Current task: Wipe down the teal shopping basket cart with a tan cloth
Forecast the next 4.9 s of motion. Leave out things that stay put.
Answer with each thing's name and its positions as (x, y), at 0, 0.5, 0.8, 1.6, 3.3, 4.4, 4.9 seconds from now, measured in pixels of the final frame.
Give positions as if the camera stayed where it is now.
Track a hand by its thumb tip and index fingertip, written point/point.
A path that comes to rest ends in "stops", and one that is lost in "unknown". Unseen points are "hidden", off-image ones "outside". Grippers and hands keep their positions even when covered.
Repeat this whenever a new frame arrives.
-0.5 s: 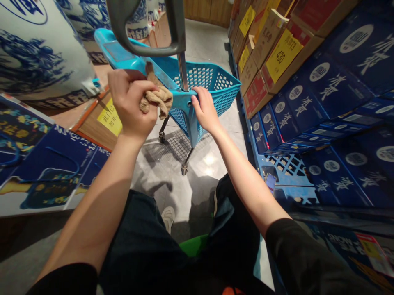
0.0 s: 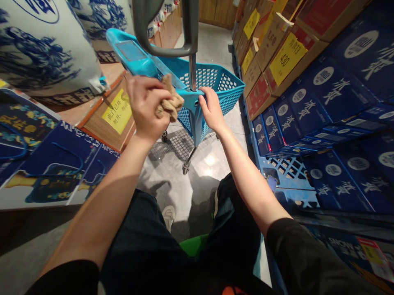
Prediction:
tan cloth: (170, 101) (181, 103) (182, 105) (168, 93) hidden (192, 119) (188, 108)
left hand: (165, 100)/(169, 98) (180, 108)/(182, 107) (178, 104)/(181, 104) (169, 94)/(169, 90) unknown

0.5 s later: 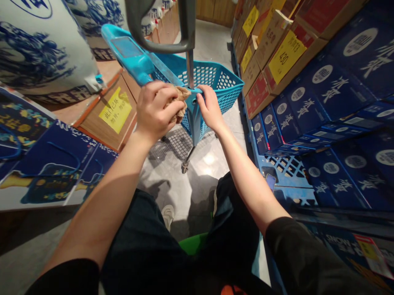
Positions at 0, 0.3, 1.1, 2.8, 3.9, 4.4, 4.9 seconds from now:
tan cloth: (179, 102) (181, 104) (166, 93) hidden (190, 118) (186, 107) (177, 100)
left hand: (178, 107)/(180, 107) (176, 103)/(179, 104) (167, 93)/(167, 89) unknown

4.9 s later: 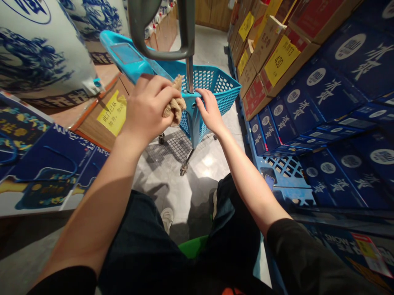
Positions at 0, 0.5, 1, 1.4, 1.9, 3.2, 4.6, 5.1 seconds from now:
tan cloth: (175, 102) (161, 93) (177, 101) (182, 104) (167, 103) (171, 111) (174, 114) (163, 100)
left hand: (169, 105)/(172, 95) (155, 96)/(161, 87) (174, 104)/(180, 94) (180, 103)/(183, 97) (161, 103)/(164, 93) (168, 111)/(172, 106) (173, 115)/(174, 108) (160, 103)/(163, 94)

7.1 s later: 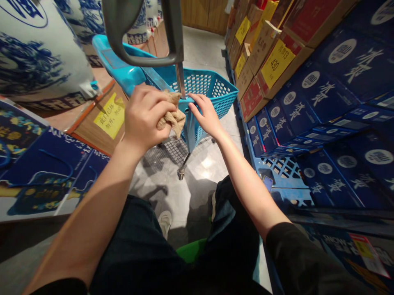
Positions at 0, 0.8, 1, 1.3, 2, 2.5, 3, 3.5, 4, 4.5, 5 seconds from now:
tan cloth: (174, 116) (174, 111) (173, 107) (177, 113) (176, 115) (210, 95) (201, 95) (203, 101) (199, 103) (195, 104) (207, 105)
teal shopping basket cart: (175, 98) (176, 98) (176, 98) (176, 99) (176, 98) (177, 98) (176, 99) (172, 99) (179, 99) (186, 100) (186, 102)
left hand: (166, 116)/(170, 109) (170, 113)/(174, 107) (169, 110)/(172, 102) (172, 112)/(176, 107) (182, 114)/(169, 77) (168, 111)/(167, 85) (167, 104)/(172, 97) (159, 108)/(164, 98) (154, 102)/(160, 101) (180, 122)/(183, 95) (183, 120)/(190, 102)
right hand: (187, 104)/(184, 96) (188, 104)/(184, 96) (188, 104)/(184, 95) (188, 105)/(184, 96) (165, 121)/(162, 98) (215, 93)/(210, 92) (205, 93)/(198, 94) (199, 103)/(197, 100) (197, 108)/(193, 105) (192, 111)/(187, 106) (204, 106)/(202, 108)

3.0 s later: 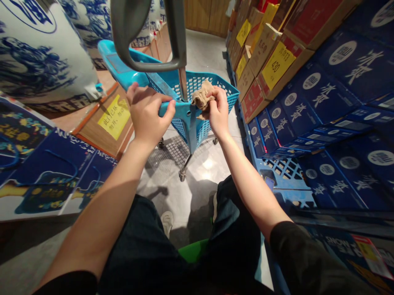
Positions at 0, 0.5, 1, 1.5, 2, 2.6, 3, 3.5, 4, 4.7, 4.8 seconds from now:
tan cloth: (203, 97) (205, 103) (201, 104) (197, 106) (209, 106) (206, 107) (198, 111) (180, 110) (180, 112) (196, 111) (198, 110)
teal shopping basket cart: (179, 101) (175, 101) (182, 101) (188, 102) (188, 104) stops
left hand: (170, 106)/(175, 99) (163, 110)/(167, 100) (158, 104)/(163, 103) (183, 123)/(186, 97) (185, 121)/(192, 104) (184, 113)/(186, 103) unknown
right hand: (207, 95)/(200, 96) (201, 105)/(199, 101) (199, 110)/(195, 107) (195, 113)/(190, 108) (205, 108)/(204, 110) (204, 105)/(205, 110) (197, 111)/(197, 113) (182, 115)/(175, 108) (183, 114)/(178, 110) (194, 110)/(191, 112) (196, 109)/(192, 109)

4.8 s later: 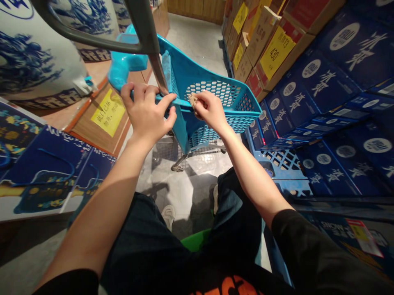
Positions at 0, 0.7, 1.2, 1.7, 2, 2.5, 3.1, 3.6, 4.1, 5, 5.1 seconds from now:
tan cloth: (194, 102) (181, 103) (180, 102) (185, 101) (193, 104) (193, 104) (192, 105) (195, 105) (197, 104) (190, 105) (199, 104)
right hand: (192, 101)/(188, 101) (177, 104)/(177, 100) (177, 107)/(175, 102) (185, 106)/(181, 105) (193, 104)/(189, 105) (194, 106)/(190, 106) (192, 108)/(188, 106) (196, 107)/(191, 106) (195, 104)/(191, 105) (191, 107)/(187, 106) (197, 104)/(193, 104)

